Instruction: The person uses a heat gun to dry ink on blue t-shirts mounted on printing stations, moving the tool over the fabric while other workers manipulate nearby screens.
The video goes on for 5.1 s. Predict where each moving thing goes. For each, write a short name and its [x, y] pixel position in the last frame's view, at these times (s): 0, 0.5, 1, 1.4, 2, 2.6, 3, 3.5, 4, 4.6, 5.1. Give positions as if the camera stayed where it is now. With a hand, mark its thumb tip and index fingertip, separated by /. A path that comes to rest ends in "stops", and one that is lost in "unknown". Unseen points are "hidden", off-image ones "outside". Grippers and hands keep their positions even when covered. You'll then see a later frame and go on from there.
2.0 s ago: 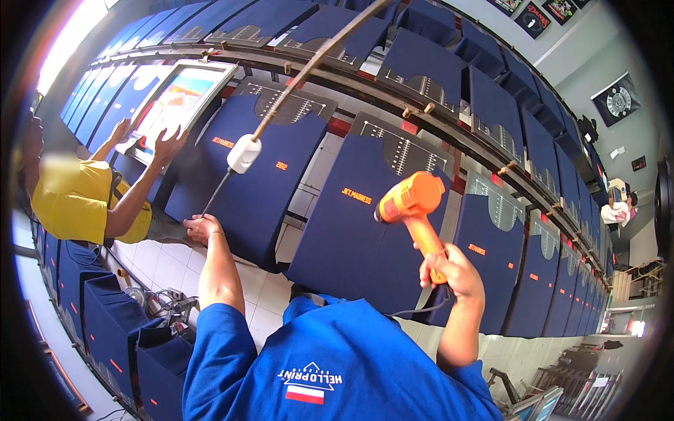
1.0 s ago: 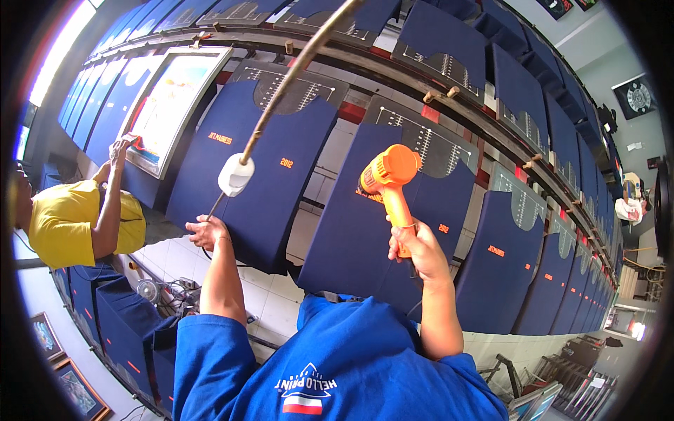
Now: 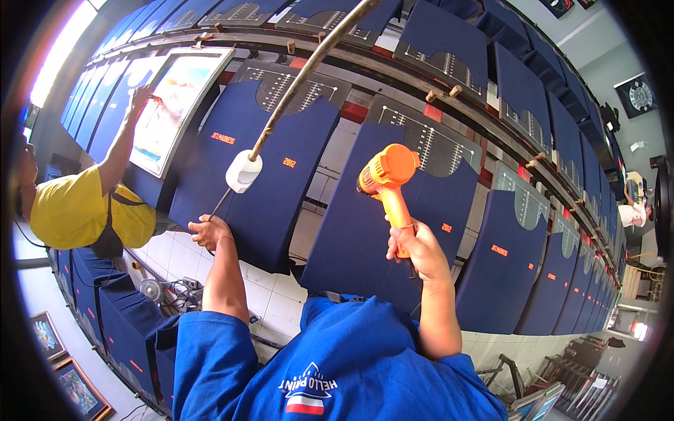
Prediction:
orange heat gun: [389, 178] [389, 178] [398, 179] [398, 183] [404, 186] [406, 188] [410, 188] [414, 190] stops
right hand: [395, 227]/[389, 225] [395, 227]/[390, 226] [400, 229]/[397, 228] [403, 231]/[399, 231] [409, 234]/[406, 234] [410, 237]/[405, 233] [410, 237]/[409, 239] [418, 237]/[415, 240] [420, 238]/[417, 240] [424, 241]/[420, 243] [414, 244]/[411, 242]

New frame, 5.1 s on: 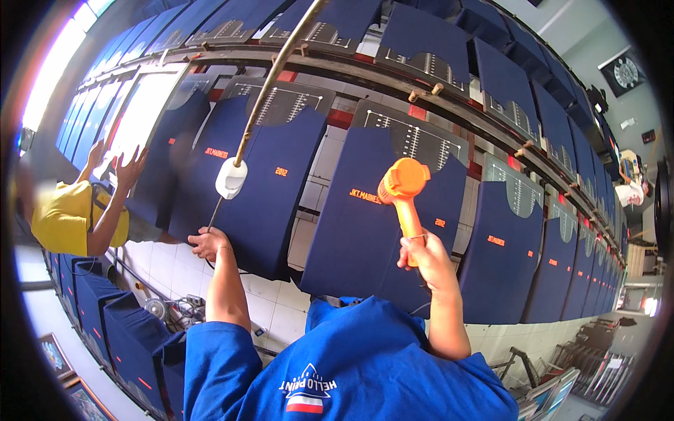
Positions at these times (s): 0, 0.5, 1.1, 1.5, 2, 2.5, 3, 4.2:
orange heat gun: [403, 189] [378, 193] [185, 175] [176, 122] [182, 128] [181, 128] [181, 127] [187, 127]
power cord with white socket: [231, 178] [246, 180] [161, 139] [180, 159] [182, 179] [175, 180] [178, 180] [177, 174]
left hand: [200, 231]/[191, 240] [204, 235]/[191, 234] [120, 194]/[119, 192] [137, 203]/[133, 201] stops
right hand: [404, 239]/[401, 237] [370, 243]/[370, 240] [185, 216]/[196, 219] [168, 157]/[185, 161] [176, 159]/[186, 164] stops

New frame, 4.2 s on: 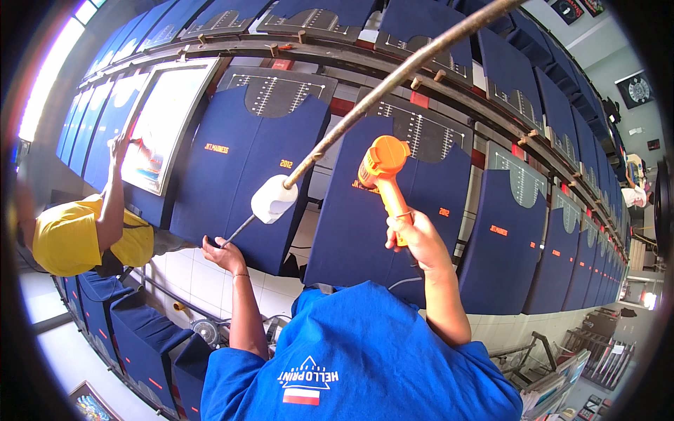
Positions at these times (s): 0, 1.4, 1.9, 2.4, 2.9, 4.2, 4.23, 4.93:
orange heat gun: [384, 169] [395, 176] [400, 176] [405, 177] [403, 180] [410, 182] [408, 183] [379, 170]
power cord with white socket: [274, 199] [270, 199] [271, 198] [269, 198] [269, 196] [267, 198] [267, 198] [251, 191]
right hand: [390, 218]/[387, 218] [405, 222]/[402, 223] [405, 225]/[403, 224] [411, 225]/[408, 223] [415, 227]/[412, 227] [417, 230]/[413, 229] [418, 230]/[414, 230] [389, 223]/[388, 225]

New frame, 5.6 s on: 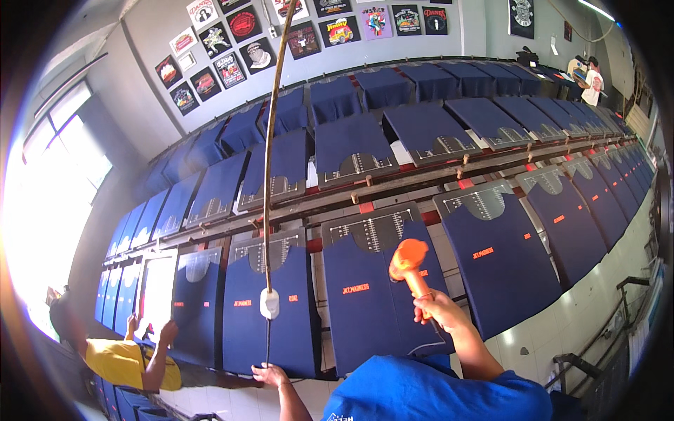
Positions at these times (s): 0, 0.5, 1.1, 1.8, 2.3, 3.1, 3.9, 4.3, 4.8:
orange heat gun: [409, 265] [410, 287] [277, 323] [199, 286] [209, 290] stops
power cord with white socket: [270, 303] [314, 284] [205, 270] [214, 298] [237, 295] [238, 308] stops
left hand: [260, 364]/[251, 367] [260, 367]/[251, 368] [180, 344]/[176, 342] [180, 353]/[178, 352] [186, 357]/[182, 361] [187, 357]/[181, 360] unknown
right hand: [414, 302]/[413, 301] [418, 329]/[410, 321] [295, 356]/[297, 348] [201, 310]/[216, 310] [213, 309]/[223, 309] stops

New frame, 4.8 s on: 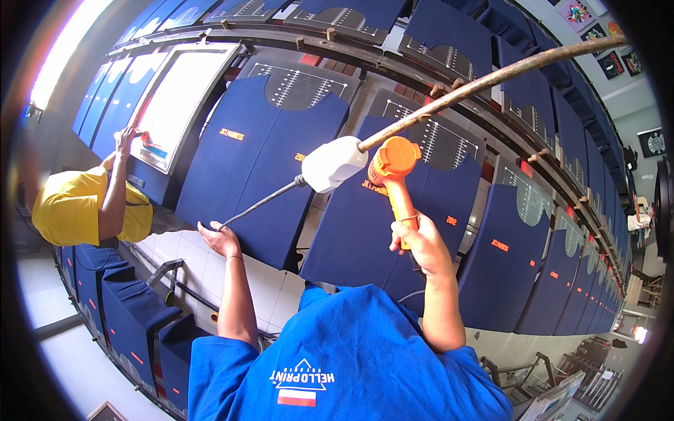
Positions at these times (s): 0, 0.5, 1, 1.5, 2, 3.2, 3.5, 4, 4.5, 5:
orange heat gun: [393, 169] [394, 173] [397, 177] [404, 177] [406, 178] [420, 182] [420, 183] [420, 185] [403, 175] [402, 178]
power cord with white socket: [330, 164] [327, 164] [326, 165] [324, 165] [323, 165] [323, 163] [328, 169] [326, 170] [334, 165] [350, 151]
right hand: [396, 223]/[395, 219] [400, 225]/[398, 224] [403, 226]/[402, 224] [407, 229]/[405, 226] [412, 230]/[409, 226] [422, 232]/[419, 230] [423, 233]/[419, 230] [426, 236]/[422, 235] [411, 228]/[407, 226] [406, 233]/[402, 223]

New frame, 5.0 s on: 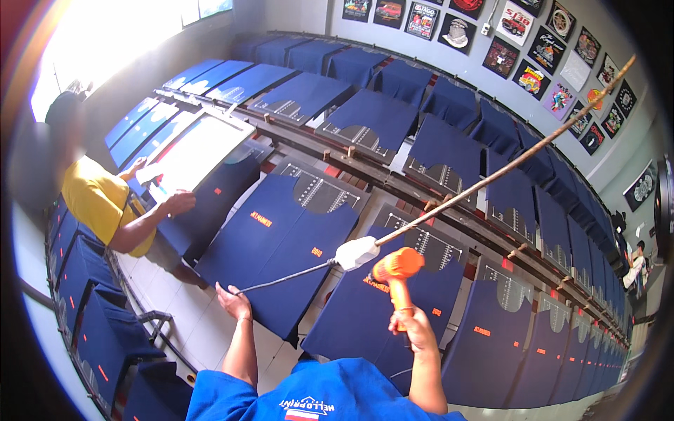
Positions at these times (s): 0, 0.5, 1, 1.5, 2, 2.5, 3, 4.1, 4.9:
orange heat gun: [397, 272] [331, 274] [246, 202] [246, 181] [248, 186] [246, 187] [245, 185] [250, 186] [252, 191]
power cord with white socket: [356, 254] [358, 245] [252, 180] [258, 221] [255, 231] [252, 232] [254, 230] [258, 231] [257, 224]
left hand: [229, 286]/[216, 282] [196, 258]/[189, 255] [150, 218]/[150, 221] [161, 228]/[157, 230] stops
right hand: [398, 312]/[395, 307] [334, 319]/[329, 309] [239, 234]/[248, 236] [235, 208]/[242, 213] [233, 211]/[241, 216] [233, 212]/[239, 217] [232, 210]/[238, 216] [236, 211]/[242, 218] [238, 215]/[245, 221]

